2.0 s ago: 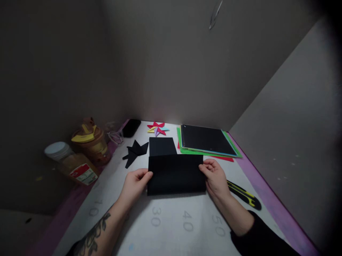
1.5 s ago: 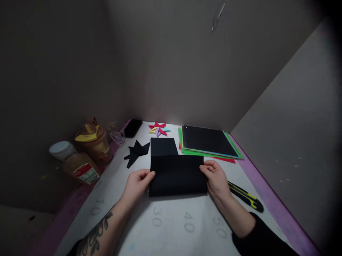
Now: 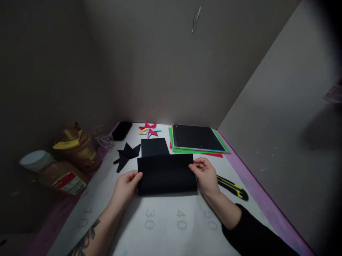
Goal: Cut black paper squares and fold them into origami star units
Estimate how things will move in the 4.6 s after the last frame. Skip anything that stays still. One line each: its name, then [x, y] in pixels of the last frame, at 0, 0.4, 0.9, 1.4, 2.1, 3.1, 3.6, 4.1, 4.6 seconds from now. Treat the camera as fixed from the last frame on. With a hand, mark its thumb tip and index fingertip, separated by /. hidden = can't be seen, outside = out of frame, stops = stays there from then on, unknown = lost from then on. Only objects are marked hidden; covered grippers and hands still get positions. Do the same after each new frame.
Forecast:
folded black paper sheet: [167, 175] [165, 179] [163, 181] [161, 181] [164, 181] [186, 161] [182, 165] stops
left hand: [143, 173]/[143, 180] [143, 174]/[137, 183] [151, 183]/[148, 167] [184, 207]/[178, 179] [173, 190]/[170, 170] [167, 152]/[169, 152] [164, 152]/[167, 153] stops
right hand: [190, 164]/[195, 162] [186, 165]/[190, 163] [178, 168]/[183, 167] [178, 168]/[183, 166] [180, 167]/[185, 164] [207, 147]/[212, 143] [201, 148]/[204, 146] stops

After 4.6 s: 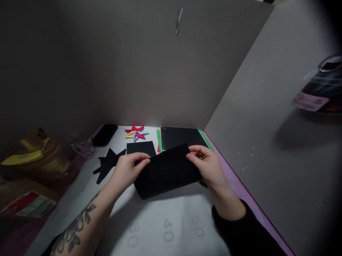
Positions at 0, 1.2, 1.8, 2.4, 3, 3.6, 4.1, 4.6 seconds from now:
folded black paper sheet: [168, 171] [166, 177] [161, 184] [162, 185] [162, 186] [156, 189] [166, 180] [169, 182]
left hand: [148, 160]/[151, 160] [147, 165]/[151, 165] [156, 168]/[164, 162] [155, 166]/[158, 169] [155, 167]/[160, 167] [154, 171]/[159, 172] [153, 170]/[159, 167] [152, 170]/[155, 170]
right hand: [187, 154]/[187, 150] [186, 155]/[186, 151] [181, 161]/[181, 156] [180, 161]/[179, 157] [181, 162]/[179, 151] [182, 163]/[180, 161] [191, 156]/[192, 157] [189, 153]/[191, 155]

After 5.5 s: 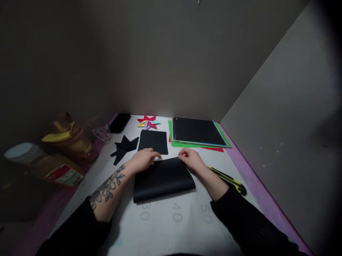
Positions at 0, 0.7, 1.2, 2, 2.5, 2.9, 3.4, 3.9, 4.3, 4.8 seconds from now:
folded black paper sheet: [162, 179] [163, 181] [166, 182] [154, 178] [149, 181] [148, 181] [148, 181] [148, 183] [148, 182] [149, 180]
left hand: [154, 162]/[157, 160] [159, 169]/[166, 163] [159, 169]/[165, 161] [163, 198]/[168, 184] [135, 217]/[145, 199] [136, 221]/[143, 202] [125, 227]/[131, 210] [122, 228]/[127, 210] [123, 227]/[127, 212] [144, 215]/[144, 211]
right hand: [181, 156]/[180, 156] [167, 230]/[165, 196] [128, 254]/[131, 207] [176, 213]/[174, 189] [145, 229]/[146, 200] [143, 224]/[146, 196] [176, 195]/[177, 180] [155, 207]/[157, 187] [140, 221]/[136, 204] [182, 194]/[178, 181]

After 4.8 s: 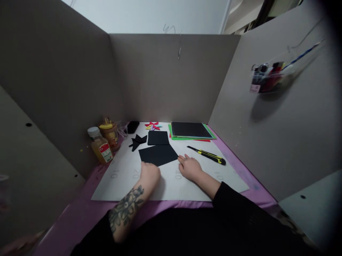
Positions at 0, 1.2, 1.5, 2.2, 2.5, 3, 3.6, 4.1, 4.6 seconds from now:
folded black paper sheet: [158, 155] [157, 156] [157, 156] [164, 158] [166, 160] [152, 155] [148, 154] [148, 158] [148, 155]
left hand: [157, 171]/[156, 173] [148, 181]/[146, 176] [141, 161]/[138, 153] [149, 165]/[151, 167] [149, 166]/[151, 169] [141, 161]/[139, 154] [152, 176]/[151, 167] [144, 181]/[140, 176] [161, 166]/[157, 154]
right hand: [180, 164]/[178, 159] [183, 164]/[179, 159] [175, 157]/[175, 152] [182, 157]/[181, 151] [182, 159]/[181, 156] [181, 159]/[182, 151] [154, 176]/[153, 164] [170, 158]/[173, 151] [200, 153]/[201, 151]

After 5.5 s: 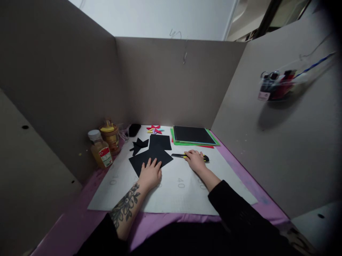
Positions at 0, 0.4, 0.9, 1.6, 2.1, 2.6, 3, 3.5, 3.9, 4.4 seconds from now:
yellow and black utility knife: [191, 156] [190, 157] [184, 152] [182, 152] [183, 153] [184, 154] stops
right hand: [186, 157]/[184, 154] [184, 158]/[181, 155] [180, 156]/[176, 154] [180, 155]/[177, 155] [180, 157]/[178, 157] stops

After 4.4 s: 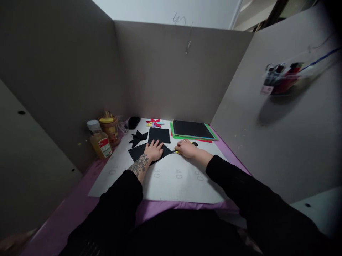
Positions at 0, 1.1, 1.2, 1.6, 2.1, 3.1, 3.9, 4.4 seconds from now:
yellow and black utility knife: [183, 149] [185, 152] [184, 152] [184, 153] [180, 155] [181, 155] [178, 156] [175, 158]
right hand: [179, 152]/[177, 152] [179, 156]/[179, 154] [179, 155]/[178, 154] [178, 157]/[178, 155] [175, 158]/[174, 156] [174, 159]/[174, 157] [172, 160]/[172, 159] [169, 161]/[168, 160]

